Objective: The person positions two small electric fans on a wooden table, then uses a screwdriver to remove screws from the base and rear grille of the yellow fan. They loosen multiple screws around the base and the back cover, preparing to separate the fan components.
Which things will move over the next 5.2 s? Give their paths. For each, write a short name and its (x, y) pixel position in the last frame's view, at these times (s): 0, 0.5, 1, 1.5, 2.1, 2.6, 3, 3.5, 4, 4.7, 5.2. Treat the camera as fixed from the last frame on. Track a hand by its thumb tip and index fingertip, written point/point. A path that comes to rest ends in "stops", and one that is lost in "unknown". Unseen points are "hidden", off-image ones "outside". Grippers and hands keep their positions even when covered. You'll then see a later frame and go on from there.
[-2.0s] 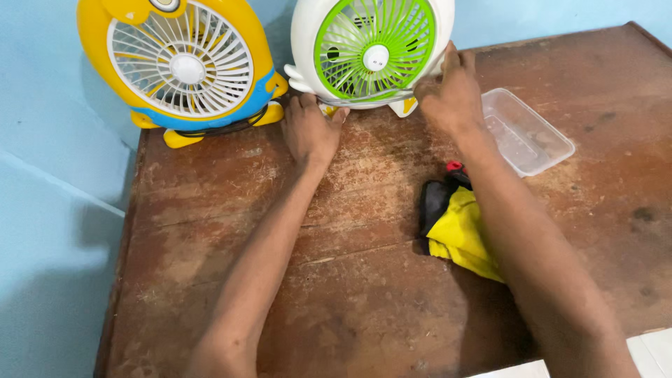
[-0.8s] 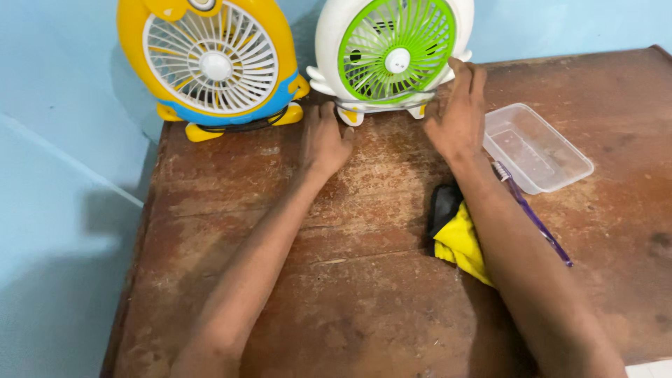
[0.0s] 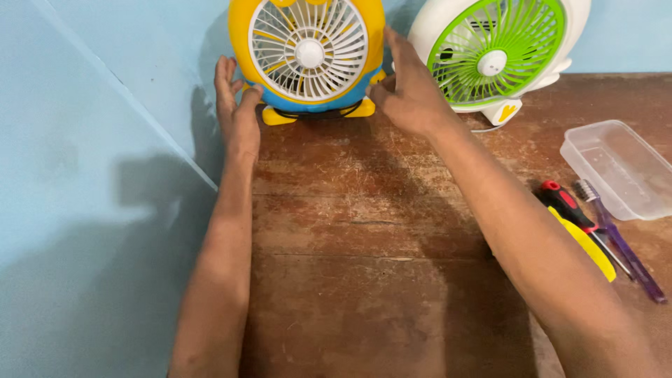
white and green fan: (492, 59) (492, 59) (492, 59) (492, 59) (492, 59) (492, 59) (492, 59) (492, 59) (492, 59) (492, 61) (469, 63)
yellow fan with white rear grille: (309, 53) (312, 62) (313, 74) (321, 144) (346, 183) (353, 183) (370, 186) (462, 228) (476, 231) stops
left hand: (259, 88)/(222, 55) (246, 84)/(228, 66) (225, 80)/(245, 88) (255, 153)/(260, 143) (280, 202)/(280, 175) (304, 174)/(286, 134) (343, 235)/(315, 134) (434, 271)/(403, 163) (409, 112)/(404, 38) (431, 94)/(457, 18) (409, 74)/(416, 2)
right hand: (374, 93)/(391, 31) (374, 89)/(393, 28) (376, 113)/(383, 71) (393, 171)/(386, 143) (459, 212)/(443, 196) (525, 247)/(516, 234) (512, 213)/(507, 188) (558, 165)/(548, 150) (561, 102)/(606, 32) (565, 96)/(595, 15) (548, 97)/(571, 22)

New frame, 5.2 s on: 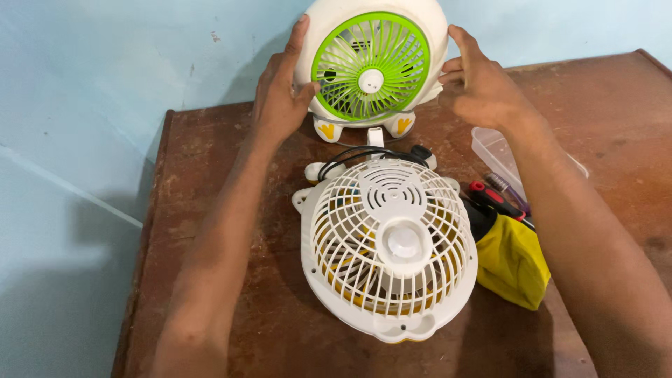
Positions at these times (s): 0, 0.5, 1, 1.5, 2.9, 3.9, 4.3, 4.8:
white and green fan: (371, 73) (294, 81) (221, 96) (174, 104) (182, 94) (197, 90) stops
left hand: (315, 91)/(299, 22) (236, 105)/(197, 38) (166, 119)/(102, 61) (117, 120)/(42, 75) (222, 172)/(217, 157) (190, 201)/(183, 199) (181, 196)/(172, 194) (253, 132)/(259, 100)
right hand: (446, 101)/(454, 29) (422, 118)/(428, 47) (419, 146)/(425, 76) (430, 164)/(440, 96) (301, 91)/(291, 55) (266, 105)/(272, 92) (267, 106)/(275, 94) (273, 106)/(276, 94)

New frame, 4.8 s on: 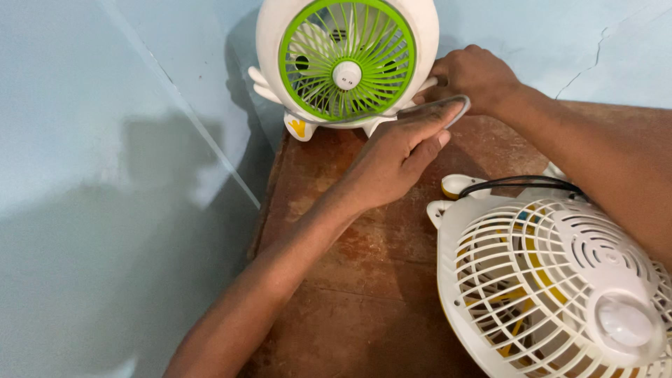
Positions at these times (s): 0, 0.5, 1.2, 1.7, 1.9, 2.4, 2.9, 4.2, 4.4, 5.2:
yellow fan with white rear grille: (556, 288) (556, 288) (556, 288) (556, 288) (556, 288) (616, 324) (566, 297) (537, 259) (537, 237) (505, 199)
left hand: (450, 133)/(467, 100) (255, 112)/(258, 112) (277, 132)/(290, 111) (246, 121)/(244, 100) (230, 116)/(226, 91) (510, 315)/(500, 235) (479, 282)/(481, 222) (478, 347)/(509, 336) (460, 288)/(480, 287) (451, 246)/(413, 182)
right hand: (420, 102)/(423, 88) (416, 102)/(421, 91) (420, 107)/(422, 96) (448, 99)/(448, 58) (494, 104)/(497, 64) outside outside/(666, 264) outside outside outside

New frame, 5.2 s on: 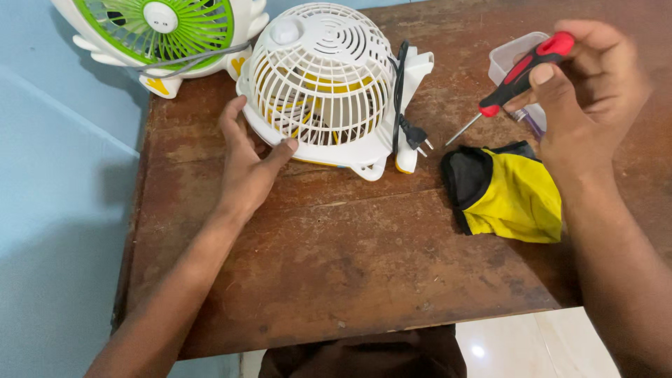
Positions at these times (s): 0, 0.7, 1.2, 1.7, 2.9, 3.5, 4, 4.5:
yellow fan with white rear grille: (326, 86) (355, 56) (391, 56) (408, 60) (379, 56) (395, 62) (411, 68) (440, 59)
red and black screwdriver: (514, 84) (534, 113) (524, 119) (519, 102) (520, 104) (510, 115) (505, 117) (506, 125)
left hand: (295, 143)/(243, 93) (284, 53)/outside (300, 68)/(304, 48) (313, 91)/(317, 88) (305, 96)/(317, 103) (308, 94)/(316, 112) (318, 106)/(322, 119) (328, 112)/(321, 121)
right hand: (542, 64)/(561, 43) (520, 74)/(517, 61) (495, 80)/(489, 62) (486, 89)/(482, 80) (491, 76)/(496, 67) (486, 77)/(491, 71) (492, 77)/(491, 67) (494, 83)/(487, 68)

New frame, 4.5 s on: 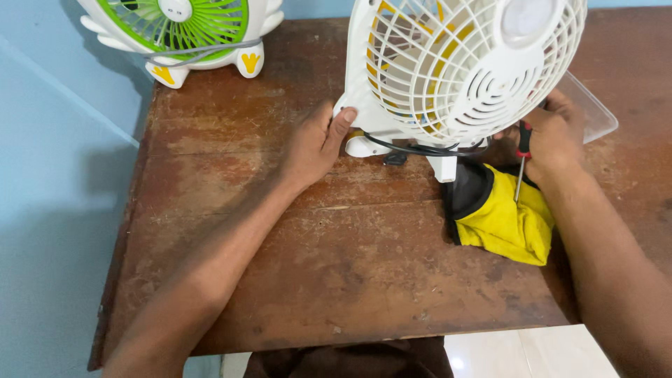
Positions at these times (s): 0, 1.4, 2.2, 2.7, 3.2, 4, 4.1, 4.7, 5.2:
yellow fan with white rear grille: (457, 71) (409, 82) (412, 82) (413, 78) (411, 70) (399, 67) (398, 67) (401, 69) (393, 67)
red and black screwdriver: (524, 142) (513, 139) (507, 137) (550, 123) (462, 140) (377, 163) (377, 163) (374, 154) (377, 150)
left hand: (351, 113)/(340, 122) (317, 120)/(317, 133) (343, 117)/(309, 73) (344, 125)/(310, 75) (348, 110)/(322, 59) (343, 106)/(319, 58) stops
right hand: (514, 100)/(509, 85) (488, 108)/(484, 100) (482, 102)/(479, 94) (549, 73)/(550, 58) (477, 165)/(509, 134) (379, 192)/(388, 157) (376, 186)/(385, 151) (381, 183)/(383, 162) (381, 172)/(388, 143)

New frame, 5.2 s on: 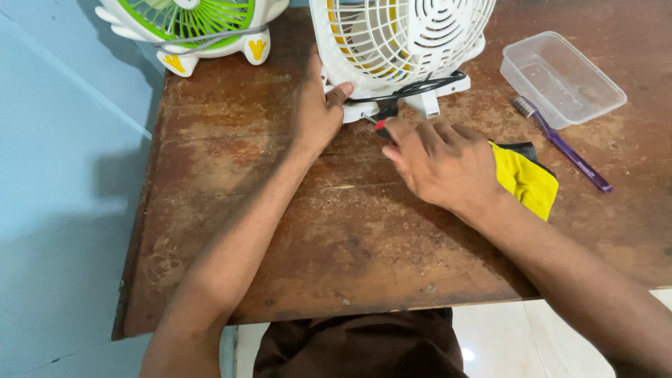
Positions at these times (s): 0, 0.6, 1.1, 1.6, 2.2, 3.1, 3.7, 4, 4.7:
red and black screwdriver: (383, 128) (386, 134) (394, 129) (390, 131) (386, 127) (398, 123) (397, 124) (392, 125) (398, 123)
right hand: (387, 149)/(395, 120) (402, 167)/(392, 159) (387, 154)/(417, 131) (413, 163)/(401, 153) (385, 160)/(398, 118) (397, 148)/(411, 116) (395, 154)/(384, 131) (400, 152)/(405, 135) (400, 141)/(451, 154)

